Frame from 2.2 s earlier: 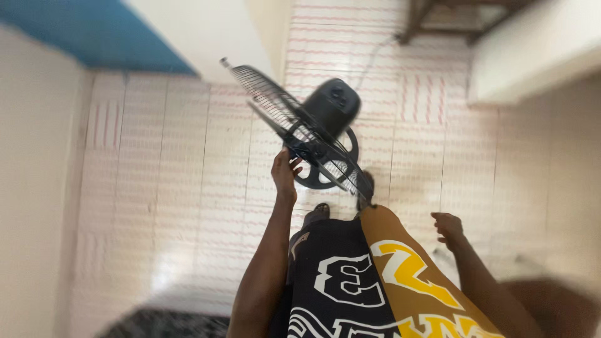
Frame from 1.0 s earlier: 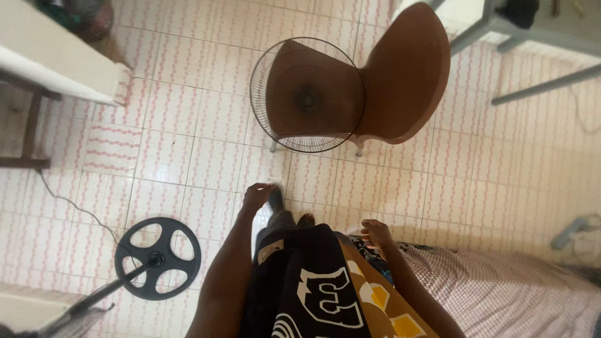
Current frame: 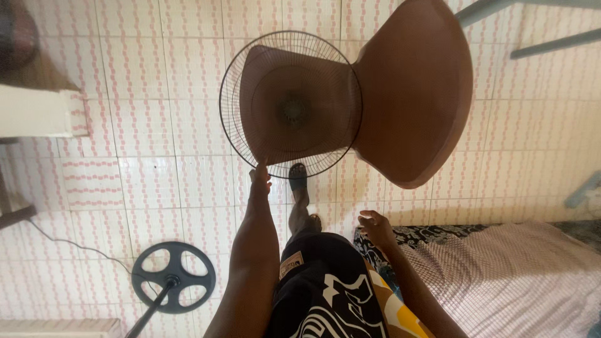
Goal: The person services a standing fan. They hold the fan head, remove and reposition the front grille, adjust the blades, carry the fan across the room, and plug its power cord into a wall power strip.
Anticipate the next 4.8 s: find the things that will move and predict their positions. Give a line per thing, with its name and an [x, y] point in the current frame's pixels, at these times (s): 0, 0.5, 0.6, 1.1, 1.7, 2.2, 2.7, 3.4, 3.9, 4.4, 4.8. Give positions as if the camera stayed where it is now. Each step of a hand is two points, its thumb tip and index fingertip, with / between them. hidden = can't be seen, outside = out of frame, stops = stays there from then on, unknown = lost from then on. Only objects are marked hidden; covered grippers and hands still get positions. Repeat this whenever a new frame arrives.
round black wire front fan grille: [291, 105] [299, 111] [301, 123] [278, 178] [232, 316] outside outside outside outside outside outside
left hand: [266, 150]/[256, 167] [278, 153]/[276, 151] [288, 156]/[284, 154] [208, 252]/[210, 247] outside outside outside outside outside outside outside
right hand: [359, 216]/[360, 212] [323, 195]/[333, 172] [318, 183]/[327, 168] [387, 172]/[388, 194] [278, 251]/[293, 262] outside outside outside outside outside outside

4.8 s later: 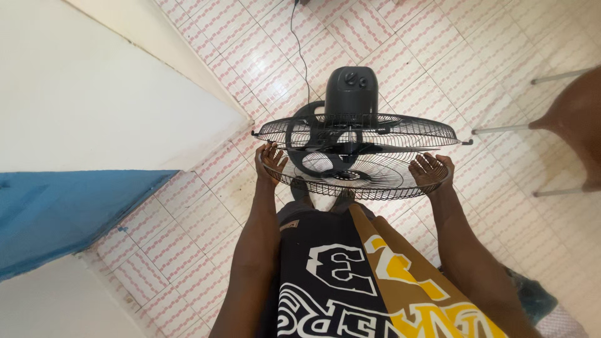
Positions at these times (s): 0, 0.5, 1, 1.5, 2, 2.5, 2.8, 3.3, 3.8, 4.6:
round black wire front fan grille: [352, 174] [352, 172] [349, 182] [348, 183] [353, 167] [353, 156] [352, 150] [353, 143] [350, 133] [369, 103]
left hand: [263, 142]/[270, 140] [265, 138]/[272, 139] [262, 146]/[272, 146] [258, 151]/[267, 148] [261, 138]/[268, 138] [256, 131]/[268, 129] [253, 129]/[269, 124] [255, 128]/[267, 126] [249, 139]/[255, 120] [283, 125]/[258, 116]
right hand: [439, 151]/[425, 150] [437, 154]/[423, 153] [439, 167]/[427, 163] [444, 165]/[431, 163] [444, 155]/[430, 156] [441, 150]/[430, 151] [441, 148]/[434, 149] [453, 147]/[434, 141] [453, 148]/[442, 139] [450, 128]/[466, 114]

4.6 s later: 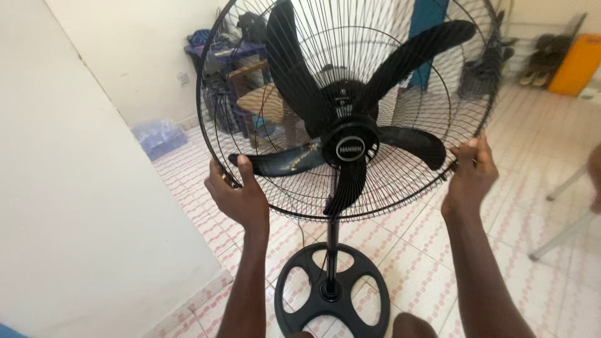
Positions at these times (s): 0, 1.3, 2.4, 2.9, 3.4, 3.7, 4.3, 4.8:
left hand: [245, 157]/[216, 159] [249, 143]/[215, 144] [248, 145]/[212, 139] [259, 115]/[209, 101] outside outside outside outside
right hand: [469, 139]/[476, 126] [474, 126]/[485, 116] [471, 123]/[479, 113] [471, 122]/[482, 114] [474, 124]/[482, 117] [471, 124]/[481, 117] [471, 125]/[476, 117] [470, 124]/[475, 116]

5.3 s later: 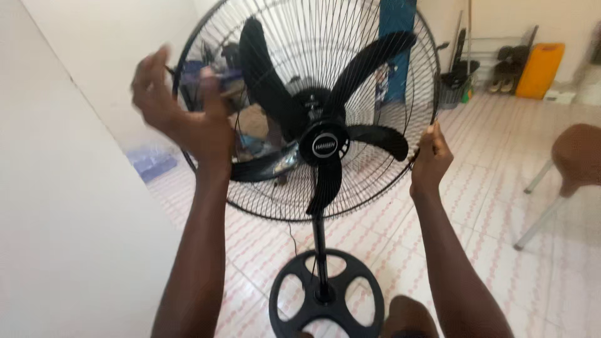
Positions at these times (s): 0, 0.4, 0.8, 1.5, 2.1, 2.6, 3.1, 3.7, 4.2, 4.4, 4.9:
round black wire front fan grille: [315, 117] [319, 122] [323, 124] [325, 127] [326, 127] [325, 129] [327, 130] [310, 109] stops
left hand: [214, 75]/[173, 53] [221, 196]/[209, 190] [276, 198]/[238, 205] [263, 198]/[240, 200] [240, 193]/[217, 194] [245, 188]/[214, 188] [244, 189]/[215, 180] [252, 200]/[229, 199] [253, 201]/[249, 202] [255, 203]/[249, 202] [254, 202]/[246, 208]
right hand: [428, 131]/[434, 120] [430, 131]/[425, 125] [430, 131]/[420, 140] [425, 132]/[418, 139] [426, 130]/[420, 142] [425, 131]/[417, 145] [426, 131]/[418, 146] [428, 135]/[427, 134] [461, 86]/[485, 68] [453, 53]/[491, 18] [452, 57]/[456, 35]

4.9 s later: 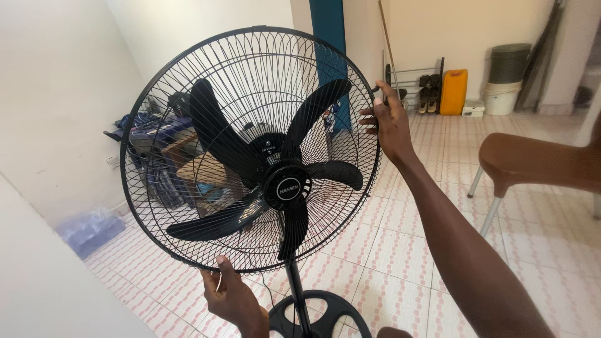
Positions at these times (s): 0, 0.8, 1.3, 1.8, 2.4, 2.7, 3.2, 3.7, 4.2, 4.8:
round black wire front fan grille: [263, 160] [262, 157] [275, 151] [279, 146] [281, 146] [280, 146] [280, 146] [280, 145] [264, 157] [251, 161]
left hand: [221, 258]/[212, 266] [222, 258]/[211, 257] [150, 238]/[119, 238] [136, 147]/[114, 136] [187, 150]/[115, 141] [185, 148]/[106, 132] [187, 152]/[108, 110] [180, 151]/[119, 110] [161, 200]/[109, 197] [228, 272]/[217, 272]
right hand: [378, 101]/[377, 83] [371, 112]/[374, 100] [379, 153]/[373, 151] [368, 180]/[363, 182] [362, 185]/[355, 195] [359, 186]/[356, 196] [358, 186]/[358, 197] [360, 188]/[356, 196] [364, 195]/[373, 187] [361, 203]/[349, 210]

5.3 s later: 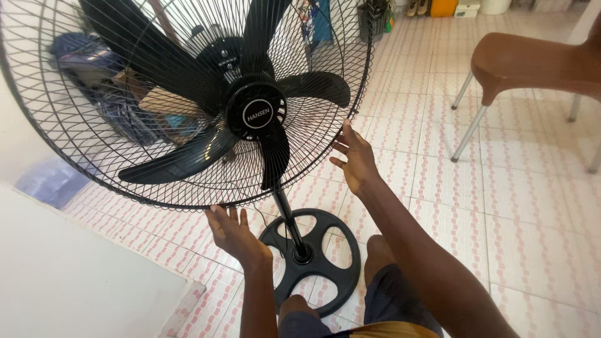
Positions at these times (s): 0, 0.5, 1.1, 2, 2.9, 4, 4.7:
round black wire front fan grille: [214, 83] [217, 83] [220, 95] [222, 88] [224, 68] [217, 59] [217, 59]
left hand: [215, 209]/[209, 209] [225, 195]/[204, 208] [226, 185]/[204, 191] [227, 186]/[212, 192] [213, 170]/[160, 189] [257, 244]/[279, 253] [533, 256]/[515, 283]
right hand: [347, 121]/[335, 130] [348, 113]/[360, 100] [339, 115]/[343, 110] [342, 115]/[343, 116] [338, 115]/[332, 123] [357, 233]/[354, 240] [583, 274]/[578, 266]

